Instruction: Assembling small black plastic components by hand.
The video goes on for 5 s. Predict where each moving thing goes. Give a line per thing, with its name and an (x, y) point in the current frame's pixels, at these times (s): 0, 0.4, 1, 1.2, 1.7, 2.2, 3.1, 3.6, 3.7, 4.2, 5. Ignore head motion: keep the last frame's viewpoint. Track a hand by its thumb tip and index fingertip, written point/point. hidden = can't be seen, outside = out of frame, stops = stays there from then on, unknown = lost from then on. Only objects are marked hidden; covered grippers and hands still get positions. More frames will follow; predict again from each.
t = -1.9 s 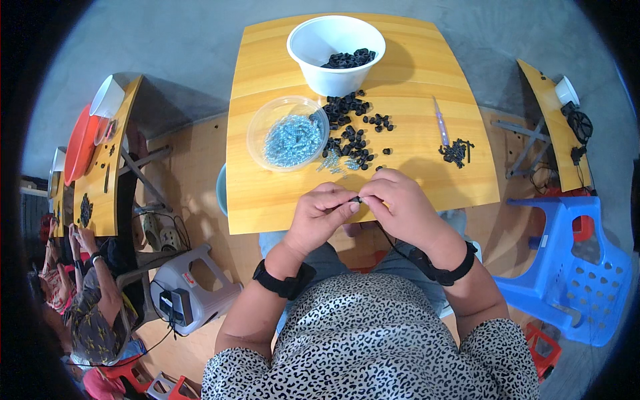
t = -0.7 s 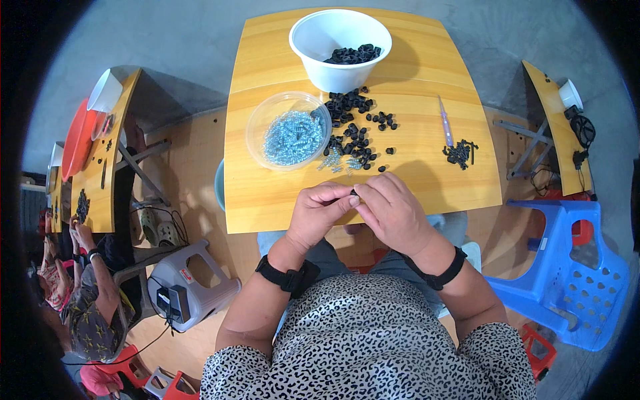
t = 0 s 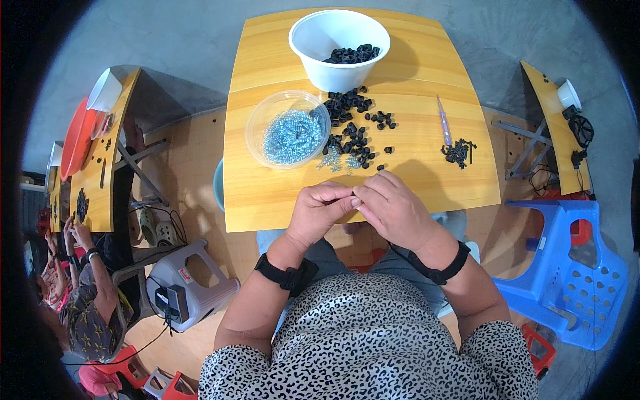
black plastic housing: (353, 194) (355, 193) (355, 194) (355, 194) (356, 194) (358, 194) (364, 193) (365, 194) (366, 194) (366, 196) (372, 212)
small black plastic cap: (388, 150) (388, 150) (387, 149) (386, 150) (385, 162) (361, 190) (367, 190) hidden hidden hidden hidden
left hand: (354, 205)/(357, 196) (354, 204)/(356, 196) (353, 205)/(355, 197) (353, 205)/(356, 197) (355, 205)/(358, 197) (356, 206)/(360, 197) (363, 203)/(365, 195) (364, 203)/(368, 197) (364, 203)/(369, 198) (366, 205)/(369, 200) (374, 223)/(374, 216)
right hand: (360, 208)/(360, 198) (384, 187)/(384, 169) (391, 152)/(394, 149) (388, 153)/(392, 152) (385, 165)/(390, 163) (362, 197)/(363, 190) (369, 215)/(367, 185) (368, 220)/(369, 190) (367, 218)/(369, 189) (365, 221)/(366, 186) (377, 231)/(374, 208)

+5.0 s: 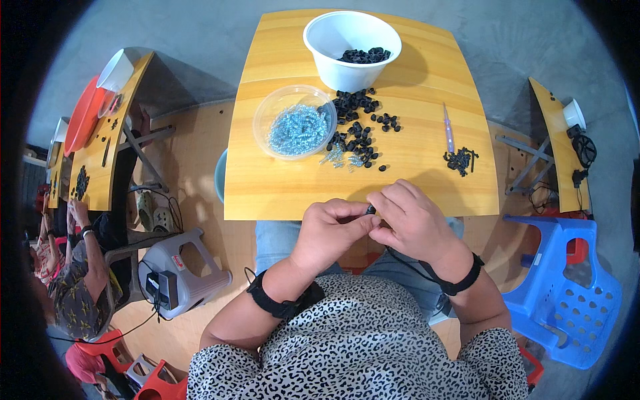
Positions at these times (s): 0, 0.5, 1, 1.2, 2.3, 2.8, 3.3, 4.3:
black plastic housing: (370, 210) (371, 216) (371, 218) (373, 219) (373, 234) (373, 224) (375, 229) (370, 217)
left hand: (372, 221)/(372, 214) (372, 227)/(372, 220) (368, 225)/(371, 225) (371, 227)/(374, 228) (373, 244)/(374, 239) (373, 235)/(372, 228) (376, 240)/(374, 236) (367, 228)/(370, 210)
right hand: (374, 230)/(373, 206) (375, 238)/(375, 215) (374, 237)/(379, 218) (373, 236)/(380, 217) (376, 258)/(372, 224) (377, 244)/(368, 208) (385, 253)/(373, 216) (372, 224)/(368, 202)

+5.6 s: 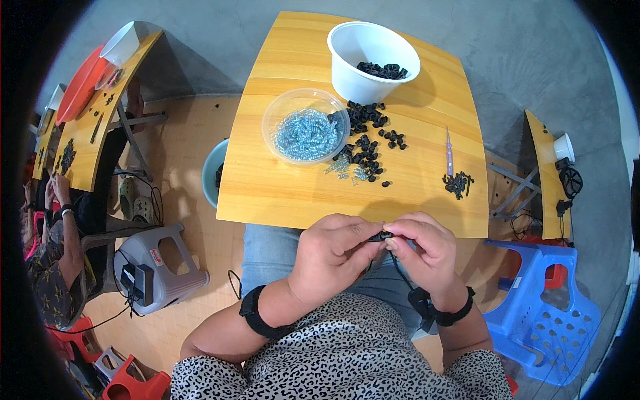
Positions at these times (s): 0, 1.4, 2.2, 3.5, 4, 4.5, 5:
black plastic housing: (380, 237) (381, 244) (381, 243) (373, 237) (370, 231) stops
left hand: (375, 249)/(378, 227) (377, 262)/(382, 250) (375, 261)/(382, 245) (371, 246)/(380, 243) (369, 239)/(373, 243) (370, 242)/(370, 244) (366, 243)/(369, 248)
right hand: (389, 242)/(388, 229) (388, 248)/(382, 234) (386, 248)/(381, 231) (368, 254)/(375, 221) (367, 251)/(371, 215) (369, 251)/(372, 216) (368, 253)/(368, 223)

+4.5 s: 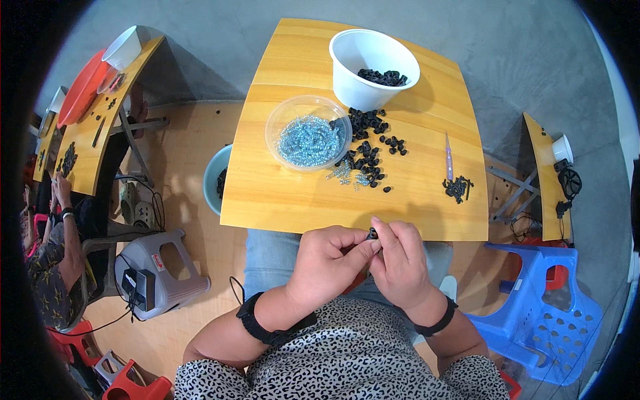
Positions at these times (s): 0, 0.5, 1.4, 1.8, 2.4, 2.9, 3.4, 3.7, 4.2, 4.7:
black plastic housing: (372, 235) (369, 239) (362, 242) (359, 248) (356, 248) (357, 245) (360, 245) (362, 243) (366, 247) (365, 248)
left hand: (373, 246)/(372, 247) (369, 246)/(371, 252) (360, 250)/(360, 245) (359, 257)/(360, 247) (357, 259)/(358, 247) (358, 258)/(356, 249) (360, 254)/(359, 257) (360, 255)/(362, 250) (365, 257)/(368, 245) (365, 260)/(368, 245)
right hand: (371, 254)/(374, 220) (370, 256)/(370, 227) (365, 258)/(364, 229) (364, 262)/(362, 231) (364, 262)/(358, 233) (361, 259)/(360, 232) (359, 260)/(360, 233) (363, 263)/(362, 235) (372, 246)/(368, 239) (378, 248)/(372, 239)

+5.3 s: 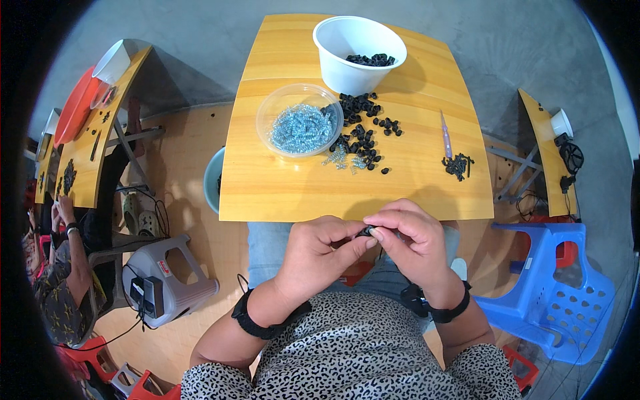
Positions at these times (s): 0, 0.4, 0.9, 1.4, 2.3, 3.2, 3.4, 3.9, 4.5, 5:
black plastic housing: (366, 231) (365, 230) (365, 225) (360, 224) (361, 243) (351, 239) (349, 241) (333, 249) hidden hidden
left hand: (368, 246)/(368, 231) (363, 245)/(364, 231) (363, 232)/(370, 240) (361, 230)/(368, 235) (362, 253)/(364, 246) (352, 249)/(355, 245) (350, 251)/(354, 245) (335, 260)/(337, 260) (223, 234)/(227, 240) (234, 248)/(236, 248)
right hand: (374, 234)/(367, 222) (373, 233)/(365, 219) (363, 246)/(365, 211) (357, 248)/(362, 214) (362, 260)/(361, 227) (362, 257)/(357, 233) (356, 254)/(353, 232) (341, 269)/(341, 248) (331, 256)/(328, 238) (345, 260)/(348, 252)

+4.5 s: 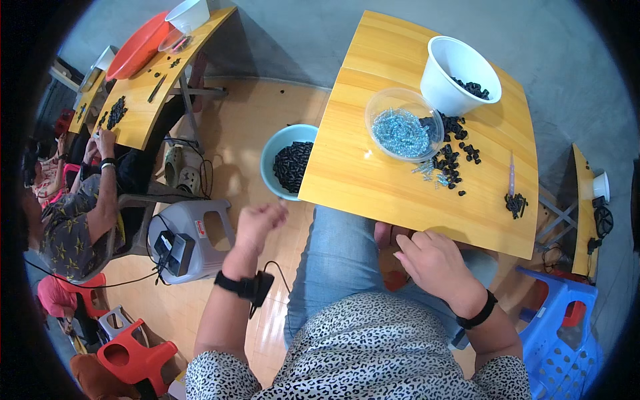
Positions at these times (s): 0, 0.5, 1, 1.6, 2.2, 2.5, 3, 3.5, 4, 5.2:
left hand: (286, 212)/(287, 219) (286, 228)/(287, 228) (345, 177)/(346, 172) (408, 213)/(414, 213) (406, 214)/(413, 213) unknown
right hand: (398, 260)/(401, 242) (404, 266)/(409, 259) (439, 240)/(443, 239) (435, 204)/(440, 206) (464, 213)/(465, 213) (458, 204)/(462, 198) (459, 204)/(462, 198) (450, 158)/(450, 158) (441, 154)/(444, 157) (443, 157)/(441, 154)

